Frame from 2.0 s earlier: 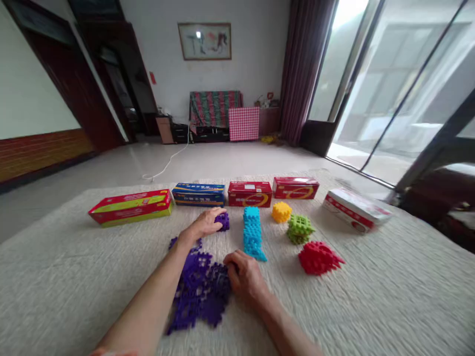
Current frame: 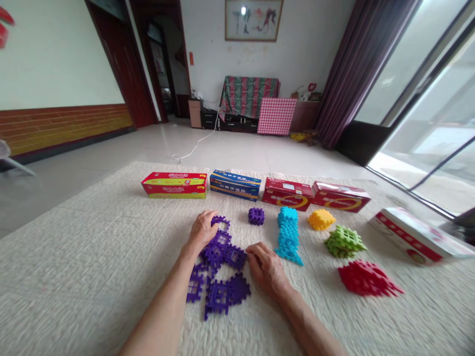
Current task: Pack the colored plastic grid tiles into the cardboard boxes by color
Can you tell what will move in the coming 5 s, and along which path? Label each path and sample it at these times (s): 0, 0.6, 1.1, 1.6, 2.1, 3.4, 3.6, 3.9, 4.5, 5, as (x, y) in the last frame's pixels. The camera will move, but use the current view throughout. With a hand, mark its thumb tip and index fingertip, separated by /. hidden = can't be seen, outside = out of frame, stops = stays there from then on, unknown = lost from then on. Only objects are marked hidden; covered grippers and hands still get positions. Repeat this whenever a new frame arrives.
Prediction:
purple window-grid tile: (235, 257) (235, 257) (238, 257) (239, 242) (238, 233) (257, 210) stops
purple open-frame tile: hidden hidden hidden (234, 256) (234, 256) (234, 256) (234, 256) (234, 256) (239, 226) (240, 238)
left hand: (214, 223)/(219, 213) (223, 233)/(229, 227) (233, 263)/(242, 253) (238, 240)/(236, 248) (237, 233)/(242, 222) (254, 216)/(263, 207) (244, 222)/(251, 216) (234, 244)/(240, 242) (235, 227)/(238, 229) (235, 241)/(243, 234)
right hand: (251, 254)/(245, 256) (254, 254)/(246, 254) (258, 252)/(250, 252) (260, 254)/(252, 254) (265, 275)/(256, 274) (263, 274)/(255, 274) (263, 274)/(254, 274) (264, 273)/(254, 273) (266, 268)/(259, 268) (266, 268)/(264, 276)

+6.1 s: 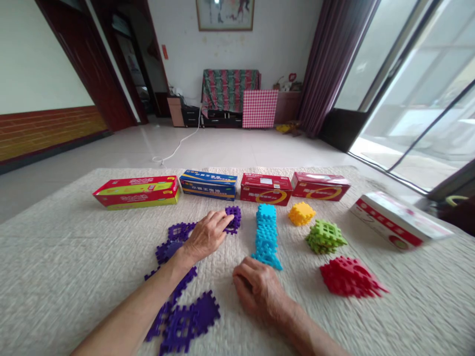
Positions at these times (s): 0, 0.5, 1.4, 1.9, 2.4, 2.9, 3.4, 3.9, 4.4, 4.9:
purple open-frame tile: (190, 230) (190, 230) (190, 230) (192, 233) (203, 227) (231, 229) stops
left hand: (222, 230)/(233, 217) (224, 232)/(235, 217) (184, 231)/(191, 226) (190, 228)/(195, 227) (200, 221)/(204, 222) (226, 224)/(229, 225) (189, 221)/(190, 225) (173, 225)/(176, 224) (168, 257)/(184, 243) (171, 251)/(185, 241)

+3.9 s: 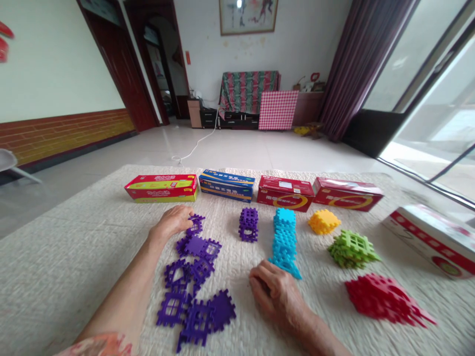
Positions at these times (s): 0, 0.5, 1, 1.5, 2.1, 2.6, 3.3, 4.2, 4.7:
solid purple tile: (195, 245) (195, 245) (198, 245) (216, 245) (236, 246) (252, 236) stops
purple lattice tile: (194, 228) (194, 228) (194, 228) (194, 228) (194, 228) (194, 228) (194, 228) (195, 225) (231, 252)
left hand: (192, 222)/(194, 221) (187, 252)/(201, 240) (191, 246)/(203, 238) (196, 237)/(204, 236) (231, 251)/(239, 240) (245, 242)/(257, 225) (245, 242)/(254, 226) (198, 229)/(197, 221) (222, 259)/(242, 242)
right hand: (256, 278)/(254, 289) (253, 279)/(251, 286) (255, 282)/(250, 283) (256, 279)/(250, 280) stops

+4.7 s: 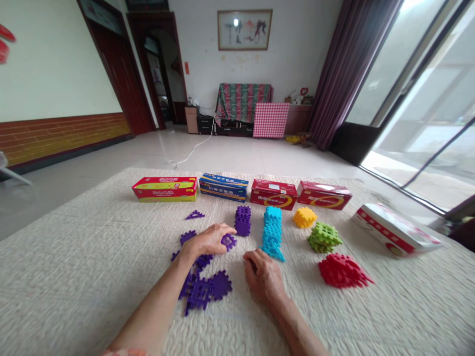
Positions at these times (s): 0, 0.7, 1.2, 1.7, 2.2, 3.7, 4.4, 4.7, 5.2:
purple lattice tile: (228, 241) (234, 242) (244, 231) (242, 229) (242, 229) (242, 229) (242, 229) hidden hidden
purple window-grid tile: (211, 239) (211, 239) (211, 239) (211, 239) (213, 243) (224, 249) (229, 252) (244, 237) (245, 234)
left hand: (221, 247)/(237, 233) (230, 248)/(242, 234) (238, 236)/(253, 222) (213, 225)/(222, 219) (215, 243)/(217, 237) (229, 252)/(223, 243) (226, 256)/(230, 238) (236, 241)/(248, 223) (239, 239)/(254, 222)
right hand: (249, 261)/(243, 261) (249, 261)/(243, 261) (249, 261)/(243, 261) (250, 263)/(244, 262) (264, 271)/(258, 270) stops

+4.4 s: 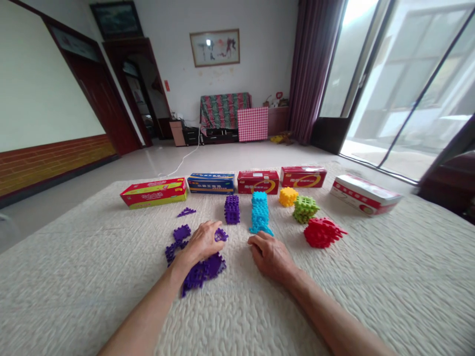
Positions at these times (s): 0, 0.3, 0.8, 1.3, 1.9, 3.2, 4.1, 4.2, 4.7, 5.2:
purple window-grid tile: (220, 235) (232, 218) (234, 217) (232, 217) (232, 217) (232, 217) hidden hidden hidden hidden
solid purple tile: (182, 233) (182, 233) (182, 233) (182, 233) (188, 226) (218, 238) (236, 222) stops
left hand: (219, 241)/(222, 225) (226, 225)/(235, 206) (229, 223)/(241, 205) (221, 219)/(229, 205) (187, 232)/(194, 222) (209, 243)/(224, 232) (228, 227)/(241, 212) (228, 227)/(240, 212) (226, 224)/(237, 211) (204, 237)/(213, 233)

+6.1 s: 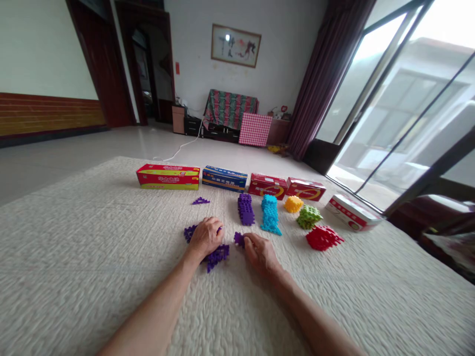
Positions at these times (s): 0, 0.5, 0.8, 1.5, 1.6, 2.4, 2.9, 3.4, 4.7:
solid purple tile: (240, 239) (243, 232) (242, 232) (247, 220) stops
purple window-grid tile: (219, 254) (219, 254) (219, 254) (219, 254) (219, 254) (220, 256) (224, 240) (232, 239) (226, 237)
left hand: (221, 229)/(224, 230) (222, 229)/(224, 230) (222, 229)/(224, 230) (221, 229)/(224, 231) (222, 229)/(224, 230) (209, 218)/(211, 221) (212, 221)/(214, 222) (212, 221)/(215, 222) (220, 229)/(227, 221)
right hand: (246, 238)/(241, 245) (243, 238)/(242, 229) (246, 239)/(243, 231) (250, 229)/(247, 216) (251, 228)/(248, 216) (225, 259)/(221, 245) (230, 240)/(226, 245) (233, 246)/(232, 232) (235, 244)/(224, 233)

